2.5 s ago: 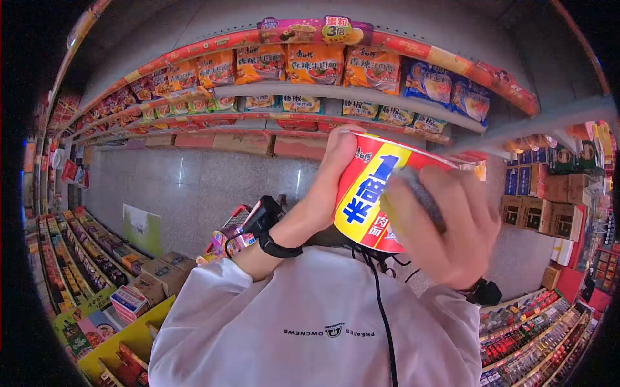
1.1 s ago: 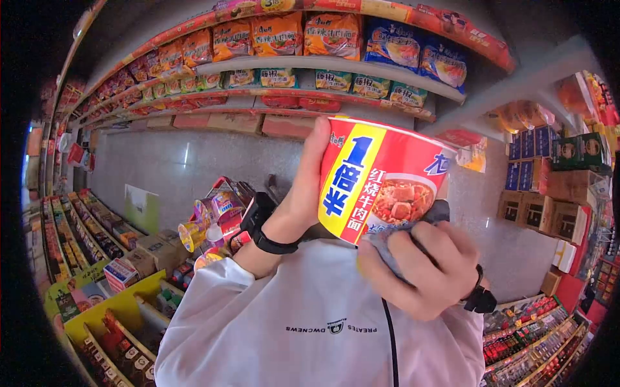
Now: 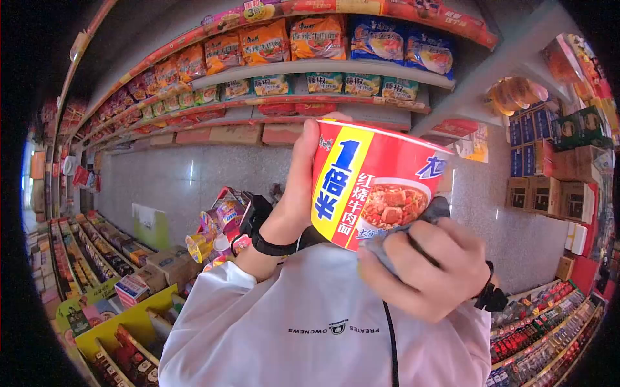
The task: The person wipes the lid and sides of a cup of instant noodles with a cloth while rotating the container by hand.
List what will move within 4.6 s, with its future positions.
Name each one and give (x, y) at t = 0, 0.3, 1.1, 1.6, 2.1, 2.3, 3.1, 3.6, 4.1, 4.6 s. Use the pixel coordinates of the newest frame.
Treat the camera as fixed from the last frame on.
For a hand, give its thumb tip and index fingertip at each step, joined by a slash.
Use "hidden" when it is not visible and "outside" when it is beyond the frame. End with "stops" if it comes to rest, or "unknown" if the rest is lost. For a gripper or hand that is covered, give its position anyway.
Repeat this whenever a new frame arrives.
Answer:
red instant noodle cup: (374, 186) (385, 201) (391, 199) (382, 205) (382, 205) (386, 205) (389, 190) (387, 204) (392, 193) (394, 204)
grey and yellow cloth: (402, 238) (449, 206) (432, 237) (431, 200) (473, 217) (481, 218) (410, 243) (445, 208) (404, 245) (455, 221)
left hand: (300, 115)/(351, 120) (316, 128)/(360, 133) (312, 123)/(375, 133) (332, 146)/(363, 122) (298, 125)/(361, 123) (300, 118)/(372, 124) (311, 115)/(364, 119) (347, 136)/(385, 138) (326, 124)/(369, 128) (329, 127)/(385, 139)
right hand: (394, 260)/(378, 252) (438, 226)/(433, 199) (421, 254)/(415, 233) (425, 217)/(421, 186) (448, 211)/(470, 193) (455, 215)/(480, 193) (388, 263)/(380, 249) (429, 219)/(439, 192) (387, 258)/(381, 249) (433, 229)/(448, 203)

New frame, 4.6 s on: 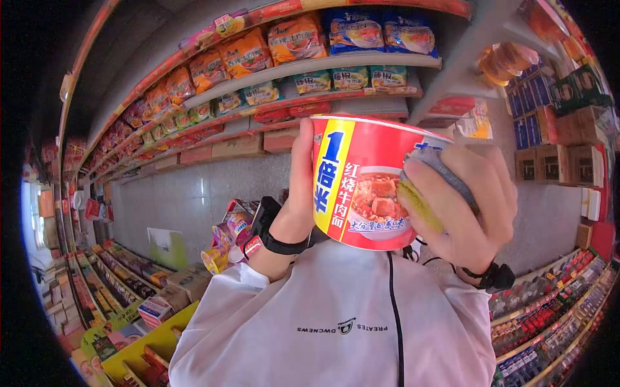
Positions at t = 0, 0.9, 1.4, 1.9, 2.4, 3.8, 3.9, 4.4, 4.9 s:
red instant noodle cup: (376, 183) (374, 175) (372, 198) (358, 181) (362, 196) (261, 172) (245, 164) (180, 142) (184, 121)
grey and yellow cloth: (434, 186) (407, 236) (428, 188) (370, 220) (429, 206) (252, 138) (224, 131) (151, 129) (175, 144)
left hand: (295, 116)/(357, 120) (286, 115)/(357, 115) (297, 128)/(357, 135) (278, 131)/(340, 129) (283, 130)/(348, 130) (192, 144)/(242, 119) (180, 143)/(227, 115) (144, 137)/(177, 107) (149, 117)/(183, 95)
right hand: (415, 200)/(416, 165) (394, 242)/(379, 244) (414, 205)/(411, 175) (369, 241)/(342, 228) (406, 219)/(404, 198) (268, 163)/(220, 141) (241, 160)/(191, 132) (165, 139)/(136, 131) (176, 166)/(156, 165)

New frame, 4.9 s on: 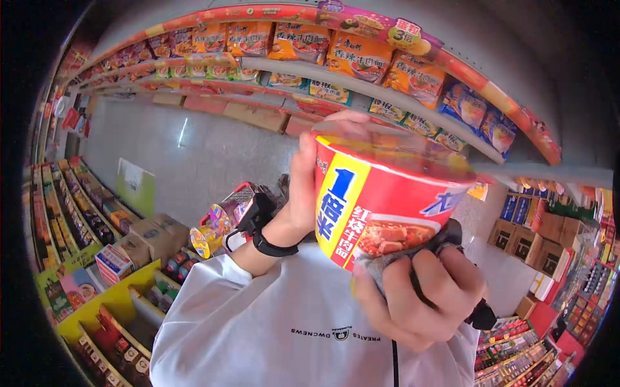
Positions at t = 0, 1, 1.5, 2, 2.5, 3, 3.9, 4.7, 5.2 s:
red instant noodle cup: (387, 199) (433, 242) (463, 270) (462, 289) (461, 287) (488, 272) (464, 301) (463, 298) (471, 285)
grey and yellow cloth: (407, 259) (457, 262) (468, 314) (506, 313) (498, 302) (494, 306) (503, 322) (490, 313) (475, 323)
left hand: (295, 126)/(366, 127) (419, 186)/(430, 169) (444, 216)/(468, 217) (460, 239)/(478, 236) (466, 255)/(478, 236) (485, 263)/(480, 233) (460, 255)/(490, 252) (474, 274)/(484, 253) (468, 248)/(484, 251)
right hand: (378, 272)/(362, 273) (453, 276)/(459, 259) (455, 318)/(457, 322) (488, 315)/(509, 314) (490, 308)/(504, 302) (481, 308)/(491, 304) (494, 320)/(513, 314) (481, 324)/(495, 318) (458, 331)/(463, 331)

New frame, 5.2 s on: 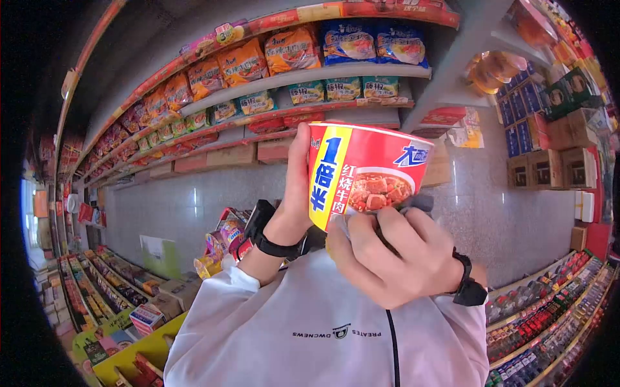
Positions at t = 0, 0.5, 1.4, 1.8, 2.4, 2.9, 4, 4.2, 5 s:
red instant noodle cup: (366, 177) (360, 181) (357, 186) (353, 186) (364, 187) (363, 183) (386, 189) (390, 179) (366, 174)
grey and yellow cloth: (380, 221) (412, 230) (394, 183) (385, 186) (432, 182) (391, 200) (444, 205) (432, 191) (397, 179)
left hand: (290, 124)/(348, 126) (281, 116)/(352, 119) (287, 129)/(334, 120) (292, 131)/(333, 121) (292, 117)/(351, 121) (282, 124)/(345, 124) (300, 127)/(355, 111) (306, 149)/(347, 109) (331, 171)/(323, 112)
right hand: (358, 242)/(344, 233) (394, 234)/(388, 229) (391, 197)/(384, 166) (388, 204)/(369, 170) (410, 195)/(417, 165) (385, 212)/(377, 185) (417, 210)/(437, 189) (415, 197)/(424, 177) (397, 195)/(391, 163)

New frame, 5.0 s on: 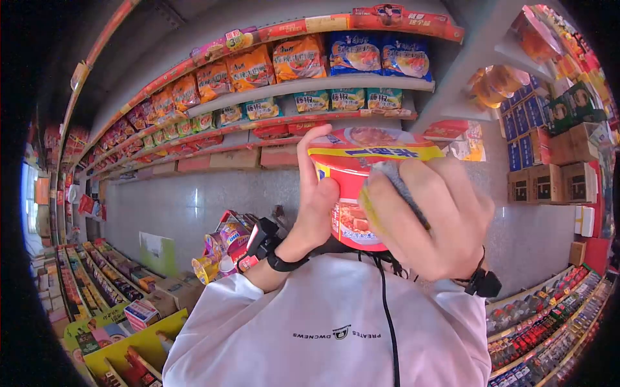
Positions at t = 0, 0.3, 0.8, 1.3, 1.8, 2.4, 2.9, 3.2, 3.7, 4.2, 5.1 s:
red instant noodle cup: (362, 186) (368, 197) (358, 203) (359, 200) (366, 190) (356, 196) (334, 200) (337, 193) (350, 185) (352, 189) (349, 161)
grey and yellow cloth: (389, 192) (416, 204) (435, 204) (392, 203) (381, 231) (404, 198) (339, 180) (336, 188) (368, 237) (405, 206) (378, 207)
left hand: (328, 181)/(325, 124) (304, 166)/(334, 125) (279, 142)/(343, 131) (293, 150)/(339, 135) (299, 141)/(341, 134) (288, 144)/(347, 145) (307, 161)/(328, 138) (304, 155)/(338, 138) (282, 135)/(336, 137) (282, 133)/(339, 135) (279, 115)/(333, 114)
right hand: (390, 207)/(384, 177) (402, 207)/(406, 187) (408, 200)/(426, 173) (388, 220)/(379, 188) (366, 256)/(347, 246) (382, 214)/(385, 189) (359, 208)/(345, 181) (355, 224)/(340, 198) (355, 253)/(339, 245) (377, 214)/(385, 195) (361, 221)/(351, 213)

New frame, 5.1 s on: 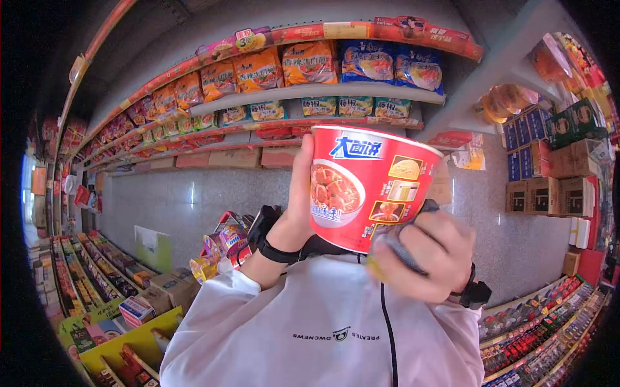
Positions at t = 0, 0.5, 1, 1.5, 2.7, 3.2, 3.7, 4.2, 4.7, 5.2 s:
red instant noodle cup: (370, 188) (368, 186) (351, 181) (314, 183) (269, 163) (209, 114) (216, 102) (219, 98) (213, 109) (205, 106)
grey and yellow cloth: (401, 242) (427, 187) (358, 193) (359, 191) (270, 144) (201, 112) (198, 78) (205, 107) (193, 87) (202, 120)
left hand: (300, 134)/(354, 135) (304, 132)/(354, 135) (277, 144)/(321, 125) (239, 163)/(288, 143) (205, 155)/(230, 129) (156, 112)/(196, 88) (174, 85)/(212, 70) (174, 83)/(215, 72) (171, 90)/(215, 77) (168, 90)/(204, 77)
right hand: (382, 252)/(377, 249) (399, 205)/(408, 178) (369, 212)/(353, 191) (338, 206)/(331, 187) (271, 161)/(243, 134) (211, 138)/(179, 111) (209, 92)/(182, 70) (210, 125)/(187, 105) (201, 99)/(178, 82) (209, 139)/(182, 122)

